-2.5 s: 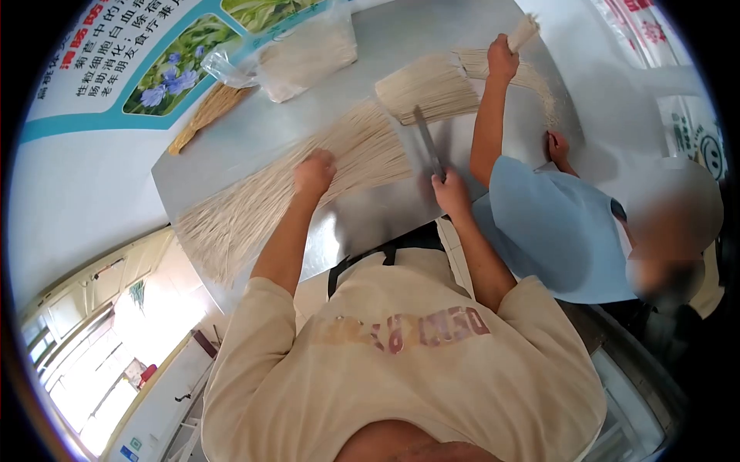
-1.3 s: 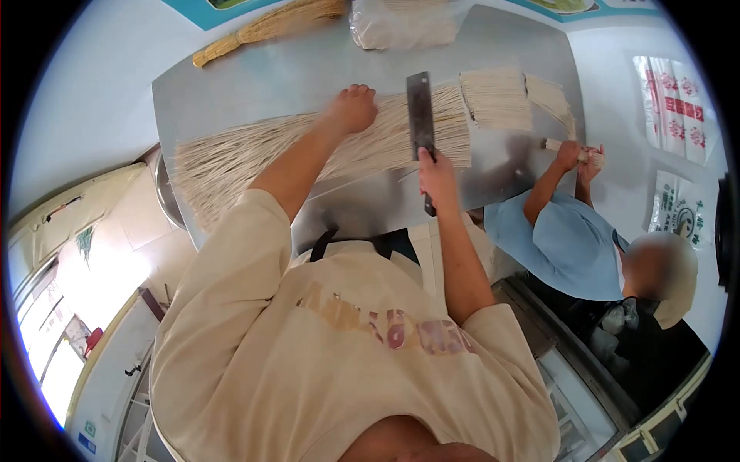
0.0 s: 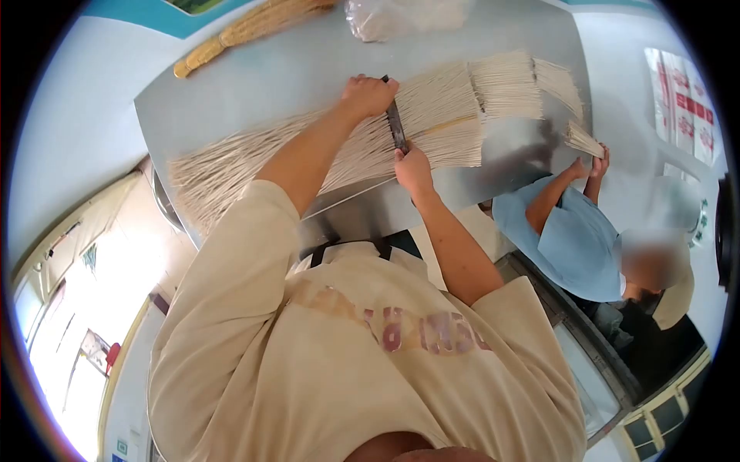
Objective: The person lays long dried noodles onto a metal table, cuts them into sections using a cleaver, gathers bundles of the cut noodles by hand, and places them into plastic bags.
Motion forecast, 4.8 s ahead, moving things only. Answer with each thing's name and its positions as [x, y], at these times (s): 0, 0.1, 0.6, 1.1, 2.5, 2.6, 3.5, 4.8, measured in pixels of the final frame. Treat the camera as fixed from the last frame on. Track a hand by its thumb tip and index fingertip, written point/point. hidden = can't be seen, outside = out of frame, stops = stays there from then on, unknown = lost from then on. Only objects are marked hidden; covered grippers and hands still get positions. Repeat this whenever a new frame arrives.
black-handled cleaver: [397, 129] [400, 128] [408, 177] [402, 166] [448, 172] [427, 169] [394, 157] [403, 156]
main bunch of dried noodles: [324, 150] [324, 150] [324, 150] [324, 150] [290, 173] [290, 171] [262, 181] [257, 187]
cut section of dried noodles: hidden hidden [440, 118] [440, 118] [431, 89] stops
left hand: [391, 92]/[382, 92] [392, 84]/[378, 89] [398, 118]/[376, 131] [403, 148]/[391, 146] [315, 173]/[309, 171] [312, 167]/[307, 165] [246, 130]/[243, 118] [268, 151]/[266, 137]
right hand: [401, 149]/[404, 148] [403, 148]/[406, 149] [412, 204]/[414, 204] [406, 205]/[408, 203] [445, 187]/[444, 191] [429, 185]/[428, 189] [388, 178]/[394, 175] [401, 184]/[409, 181]

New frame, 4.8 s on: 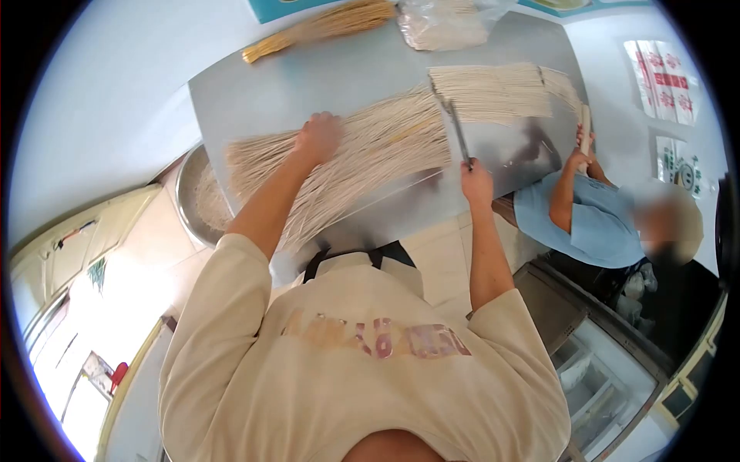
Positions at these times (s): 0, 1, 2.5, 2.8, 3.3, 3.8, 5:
black-handled cleaver: [460, 141] [363, 143] [374, 178] [372, 179] [392, 201] [431, 241] [362, 171]
main bunch of dried noodles: [341, 156] [304, 177] [304, 177] [304, 177] [304, 177] [304, 177] [296, 186]
cut section of dried noodles: hidden hidden [401, 128] [401, 128] [401, 128] [404, 132] [392, 101]
thin wooden measuring stick: [406, 134] [406, 134] [406, 134] [406, 134] [406, 134] [414, 130] [315, 169]
left hand: [342, 132]/[337, 122] [348, 117]/[337, 122] [374, 149]/[360, 159] [363, 159]/[358, 158] [358, 137]/[350, 150] [390, 145]/[385, 141] [288, 181]/[289, 178]
right hand: [461, 163]/[465, 163] [368, 162]/[375, 163] [386, 216]/[391, 213] [382, 214]/[385, 212] [396, 231]/[401, 225] [432, 256]/[433, 260] [362, 189]/[368, 183]

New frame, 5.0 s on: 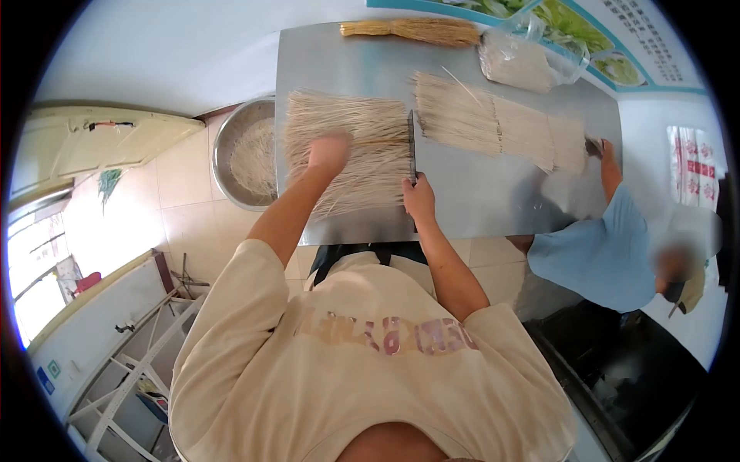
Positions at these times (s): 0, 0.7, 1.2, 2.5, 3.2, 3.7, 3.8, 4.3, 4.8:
black-handled cleaver: [413, 162] [394, 104] [406, 174] [327, 208] [321, 228] [332, 233] [333, 225] [326, 221] [381, 226]
thin wooden measuring stick: [372, 143] [348, 142] hidden hidden hidden hidden hidden hidden hidden
left hand: [343, 145]/[345, 143] [360, 215]/[369, 215] [363, 162]/[352, 165] [349, 178]/[324, 159] [340, 171]/[324, 158] [339, 166]/[329, 154] [340, 165]/[329, 154] [338, 167]/[328, 155] [333, 177]/[319, 160]
right hand: [407, 177]/[413, 175] [417, 115]/[419, 110] [429, 189]/[432, 187] [362, 233]/[361, 223] [355, 253]/[355, 238] [360, 248]/[363, 233] [361, 248]/[363, 232] [358, 249]/[358, 234] [401, 230]/[403, 220]

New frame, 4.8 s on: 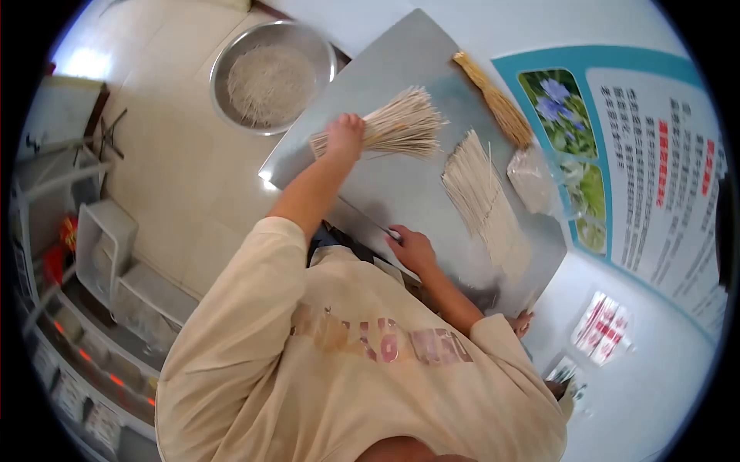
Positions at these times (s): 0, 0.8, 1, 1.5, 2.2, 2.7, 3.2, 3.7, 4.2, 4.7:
black-handled cleaver: [372, 221] [420, 117] [418, 115] [406, 114] [436, 122] [416, 148] [428, 147] [419, 142] [413, 153] [433, 191]
main bunch of dried noodles: [379, 131] [376, 126] [377, 125] [375, 127] [369, 130] [365, 135] [370, 133] [370, 135] [369, 136] [353, 150]
left hand: [354, 148]/[355, 125] [351, 153]/[352, 124] [350, 153]/[353, 125] [350, 152]/[353, 128] [349, 151]/[351, 126] [348, 145]/[352, 128] [348, 155]/[348, 126] [346, 154]/[348, 128] [345, 158]/[347, 131] [332, 169]/[336, 143]
right hand: [390, 236]/[393, 228] [425, 133]/[425, 148] [423, 132]/[423, 146] [415, 140]/[415, 141] [431, 139]/[434, 152] [416, 167]/[421, 177] [431, 167]/[433, 178] [424, 162]/[426, 170] [412, 177]/[411, 183] [422, 193]/[419, 203]

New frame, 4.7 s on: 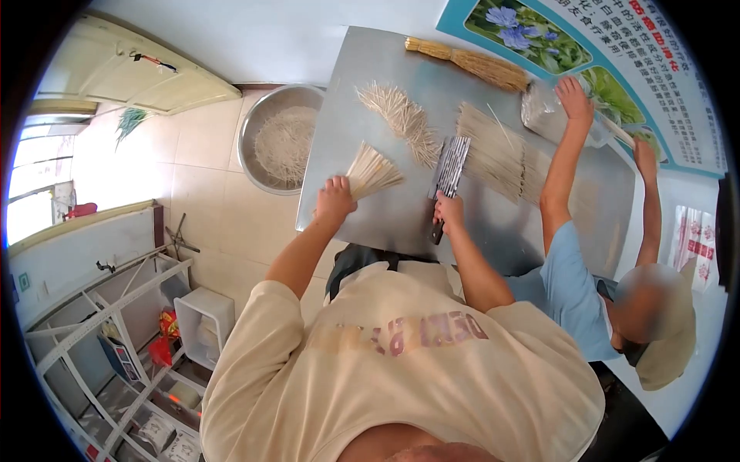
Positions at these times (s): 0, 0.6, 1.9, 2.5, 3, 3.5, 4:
black-handled cleaver: [447, 181] [342, 101] [399, 107] [470, 257] [437, 256] [422, 257] [419, 236]
main bunch of dried noodles: [360, 179] [353, 196] [361, 185] [399, 161] [398, 161] [399, 165] [398, 156]
thin wooden measuring stick: hidden hidden hidden hidden hidden [399, 144] [428, 58]
left hand: [351, 202]/[342, 180] [346, 218]/[336, 196] [349, 205]/[344, 186] [392, 172]/[393, 155] [393, 167]/[393, 162] [402, 150]/[403, 144] [380, 190]/[387, 151]
right hand: [438, 188]/[439, 198] [349, 110]/[359, 122] [401, 125]/[405, 133] [465, 265]/[462, 272] [436, 269]/[438, 278] [419, 267]/[425, 280] [423, 235]/[421, 254]

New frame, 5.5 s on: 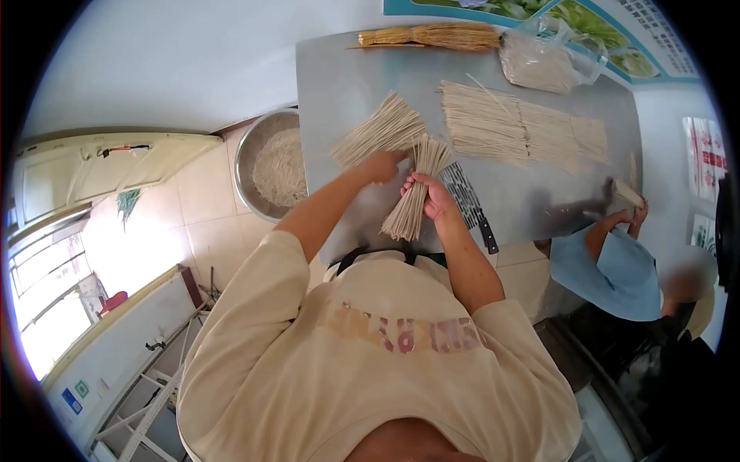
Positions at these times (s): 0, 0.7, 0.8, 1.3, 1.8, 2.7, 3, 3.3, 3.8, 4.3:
handful of cut dried noodles: [417, 188] [427, 200] [434, 198] [447, 218] [442, 186] [461, 176] [463, 175] [458, 174] [421, 194] [399, 199]
left hand: [394, 170]/[406, 156] [440, 213]/[438, 180] [442, 213]/[443, 187] [458, 255]/[462, 253] [409, 242]/[438, 236] [440, 199]/[436, 171] [423, 201]/[426, 170] [437, 202]/[439, 171] [403, 231]/[413, 223] [384, 231]/[385, 224]
right hand: [416, 173]/[414, 172] [409, 208]/[415, 180] [418, 215]/[423, 188] [468, 187]/[430, 204] [449, 162]/[429, 165] [459, 168]/[459, 161] [453, 168]/[454, 163] [457, 162]/[456, 158] [462, 184]/[427, 171] [412, 225]/[411, 233]

